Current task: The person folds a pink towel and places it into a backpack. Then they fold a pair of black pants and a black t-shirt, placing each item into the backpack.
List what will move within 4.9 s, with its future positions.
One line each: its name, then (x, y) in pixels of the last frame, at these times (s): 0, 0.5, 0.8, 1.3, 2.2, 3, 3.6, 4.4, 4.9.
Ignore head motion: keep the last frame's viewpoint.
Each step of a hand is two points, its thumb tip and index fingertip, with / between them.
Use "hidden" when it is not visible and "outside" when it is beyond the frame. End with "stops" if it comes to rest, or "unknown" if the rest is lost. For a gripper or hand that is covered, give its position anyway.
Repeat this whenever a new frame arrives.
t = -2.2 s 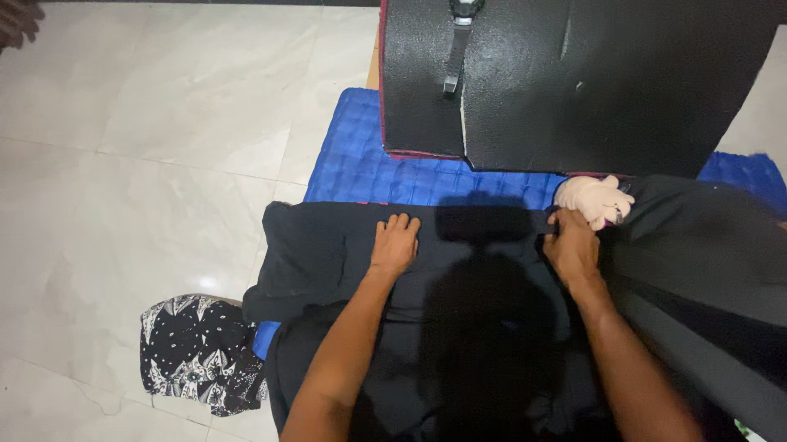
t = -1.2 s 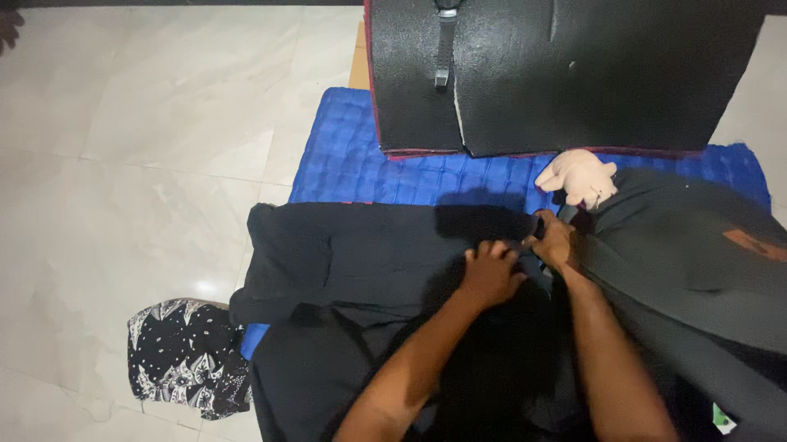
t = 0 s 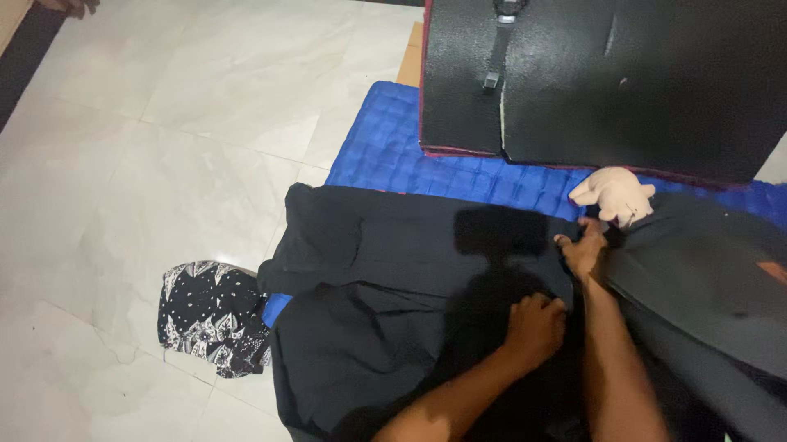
black t-shirt with red print: (424, 252) (413, 245) (369, 243) (372, 246) (434, 236) (423, 233) (436, 240) (407, 226) (396, 231)
left hand: (561, 317)/(564, 308) (497, 278)/(498, 275) (371, 270)/(377, 263) (371, 277)/(351, 283) (441, 277)/(429, 276) (419, 281)/(408, 280) (507, 283)/(510, 269) (401, 294)/(398, 281) (393, 284)/(364, 289)
right hand: (559, 231)/(583, 217) (523, 202)/(531, 198) (415, 186)/(426, 181) (444, 238)/(464, 240) (502, 261)/(518, 247) (410, 198)/(411, 196) (509, 198)/(527, 192) (391, 189)/(405, 176) (386, 210)/(383, 185)

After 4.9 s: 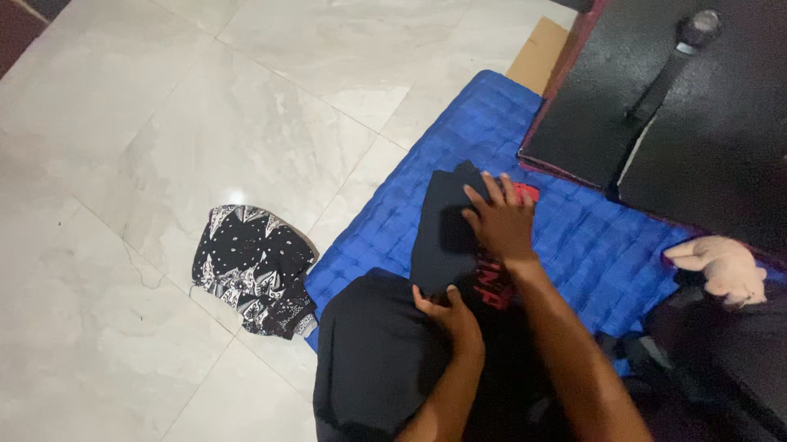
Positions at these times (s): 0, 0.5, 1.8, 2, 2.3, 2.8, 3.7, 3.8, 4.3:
black t-shirt with red print: (470, 239) (474, 242) (514, 245) (511, 248) (507, 247) (510, 246) (524, 257) (516, 265) (514, 274)
left hand: (450, 292)/(416, 288) (453, 285)/(434, 289) (519, 240)/(508, 211) (508, 224)/(506, 195) (501, 214)/(495, 196) (508, 197)/(504, 188) (486, 223)/(464, 200) (476, 227)/(451, 211) (485, 254)/(485, 252)
right hand: (468, 215)/(473, 188) (500, 313)/(500, 277) (515, 274)/(530, 243) (518, 248)/(534, 219) (523, 243)/(540, 215) (520, 238)/(534, 210) (542, 286)/(565, 261) (539, 285)/(564, 261) (551, 264)/(549, 262)

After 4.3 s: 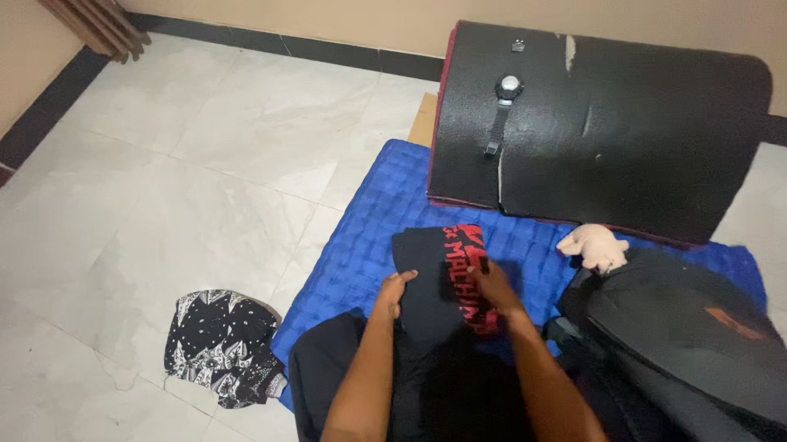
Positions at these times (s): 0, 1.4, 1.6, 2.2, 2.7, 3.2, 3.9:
black t-shirt with red print: (444, 282) (468, 286) (477, 289) (468, 279) (472, 284) stops
left hand: (415, 271)/(417, 270) (435, 277)/(420, 267) (440, 272)/(432, 267) (451, 264)/(433, 242) (458, 268)/(459, 260) (461, 262)/(459, 258) (452, 255)/(444, 256)
right hand: (470, 266)/(470, 266) (493, 288)/(517, 272) (511, 284)/(529, 270) (470, 278)/(478, 257) (473, 276)/(483, 256) (482, 268)/(489, 272) (485, 260)/(500, 271)

